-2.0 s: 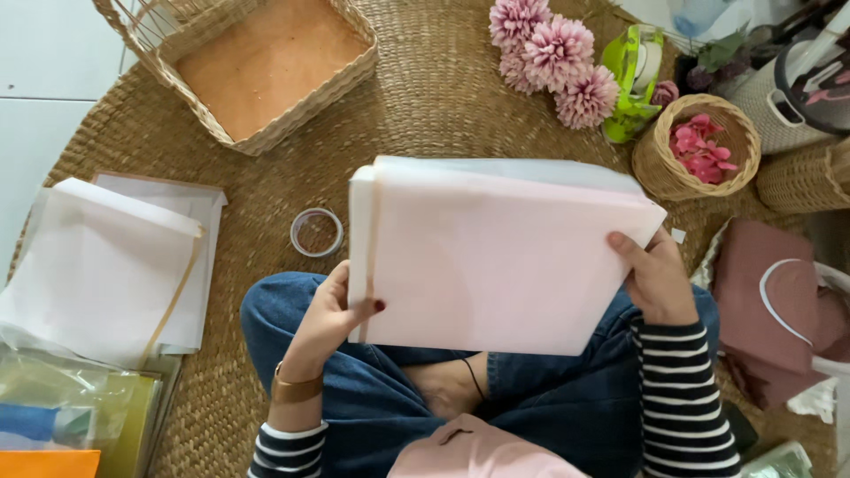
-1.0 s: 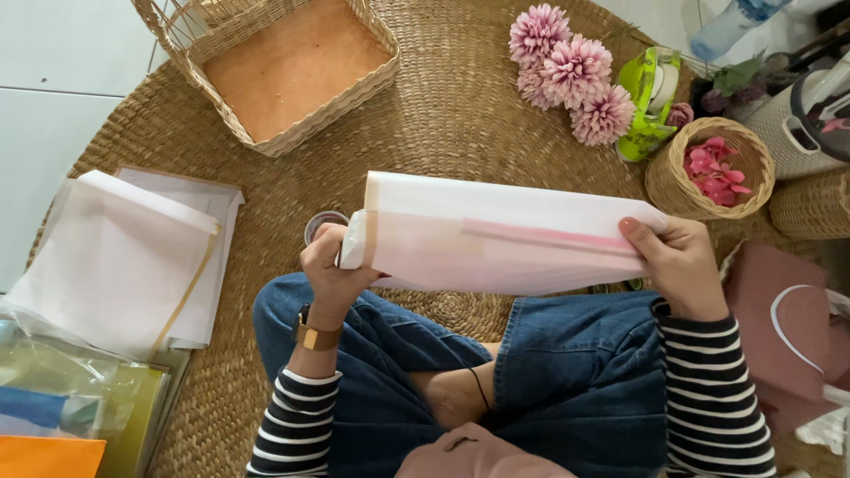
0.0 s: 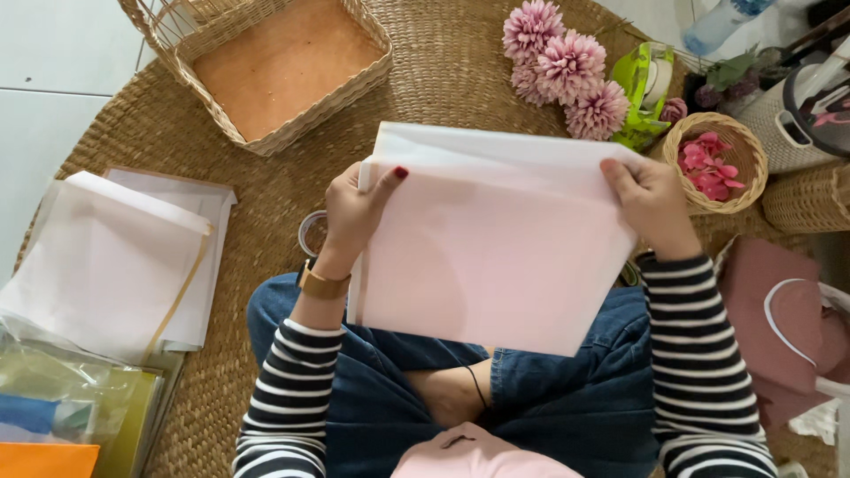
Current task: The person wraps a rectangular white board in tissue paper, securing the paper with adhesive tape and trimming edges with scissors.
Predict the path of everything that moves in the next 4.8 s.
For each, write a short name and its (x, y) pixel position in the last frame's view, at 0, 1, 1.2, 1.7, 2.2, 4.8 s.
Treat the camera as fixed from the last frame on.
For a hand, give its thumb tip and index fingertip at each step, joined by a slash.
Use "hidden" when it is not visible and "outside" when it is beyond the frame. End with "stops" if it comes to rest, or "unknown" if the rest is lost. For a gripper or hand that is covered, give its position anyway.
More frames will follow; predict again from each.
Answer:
pale pink tissue paper: (491, 239) (520, 168) (513, 168) (485, 191) (469, 178) (454, 307)
rectangular white board: (485, 242) hidden hidden hidden (466, 177) (457, 228)
roll of white adhesive tape: (321, 235) (321, 235) (321, 235) (321, 235) (321, 235) (380, 187)
left hand: (402, 171)/(373, 194) (386, 146)/(389, 146) (382, 158)/(385, 161) (378, 180)/(385, 190) (380, 201)/(384, 215) (394, 200)/(385, 199)
right hand: (606, 163)/(599, 181) (629, 151)/(641, 166) (612, 169)/(621, 177) (576, 183)/(577, 180) (555, 202)/(556, 199) unknown

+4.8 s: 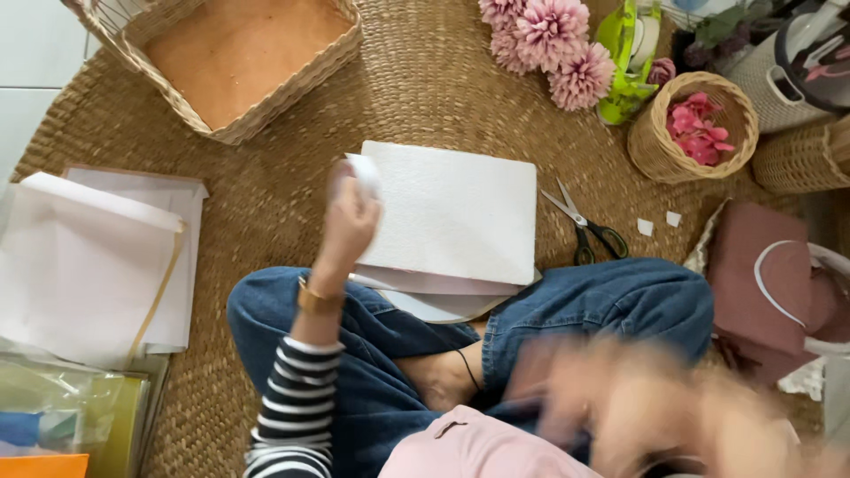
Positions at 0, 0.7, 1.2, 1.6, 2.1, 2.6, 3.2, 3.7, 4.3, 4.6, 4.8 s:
roll of white adhesive tape: (356, 178) (412, 201) (432, 225) (438, 232) (419, 235) (425, 237) (424, 240) (423, 252) (399, 236) (412, 253) (413, 250)
black-handled scissors: (583, 223) (571, 221) (580, 184) (496, 199) (487, 210) (470, 254) (469, 251) (468, 253) (467, 267) (460, 294) (469, 294)
left hand: (371, 191)/(362, 190) (429, 224)/(430, 223) (443, 241)/(439, 240) (456, 254)/(442, 255) (439, 233)/(434, 215) (435, 240)/(434, 221) (436, 241)/(436, 222) (432, 245)/(435, 223) (406, 219)/(409, 195) (430, 273)/(436, 218) (432, 274)/(434, 216)

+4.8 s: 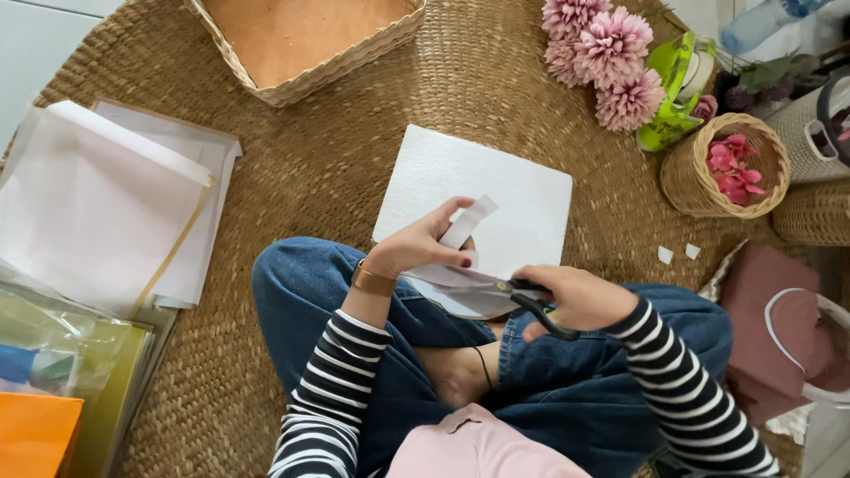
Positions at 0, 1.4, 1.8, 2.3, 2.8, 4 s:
roll of white adhesive tape: (457, 235) (461, 230) (461, 230) (459, 232) (458, 233) (448, 218)
black-handled scissors: (506, 287) (547, 191) (516, 238) (516, 235) (517, 236) (506, 316)
left hand: (469, 263)/(479, 207) (475, 247)/(482, 231) (471, 249)/(481, 232) (469, 250)/(480, 233) (469, 251)/(480, 235) (464, 255)/(466, 191)
right hand: (521, 344)/(511, 280) (511, 227)/(542, 183) (514, 282)/(510, 245) (513, 275)/(509, 241) (513, 275)/(513, 247) (538, 364)/(500, 302)

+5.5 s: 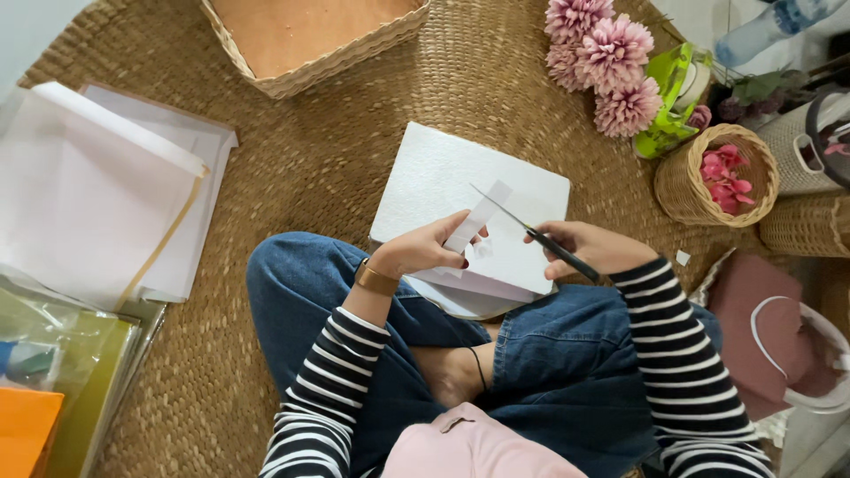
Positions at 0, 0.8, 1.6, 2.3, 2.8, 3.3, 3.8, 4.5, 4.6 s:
roll of white adhesive tape: (462, 236) (462, 236) (458, 230) (436, 209) (319, 187) (347, 193) (340, 205) stops
black-handled scissors: (530, 231) (527, 225) (547, 190) (530, 167) (532, 190) (530, 198) (522, 203) (485, 242) (488, 241)
left hand: (468, 265)/(486, 235) (463, 266)/(488, 236) (464, 263)/(471, 163) (430, 244)/(451, 158) (352, 190)/(331, 143) (349, 161)/(329, 139) (364, 149)/(372, 138) (452, 226)/(451, 220) (455, 225)/(454, 219)
right hand: (538, 277)/(524, 242) (535, 269)/(526, 237) (512, 229)/(537, 182) (489, 201)/(528, 169) (505, 234)/(550, 189) (507, 241)/(547, 197) (506, 247)/(542, 198) (498, 285)/(502, 223) (499, 287)/(505, 223)

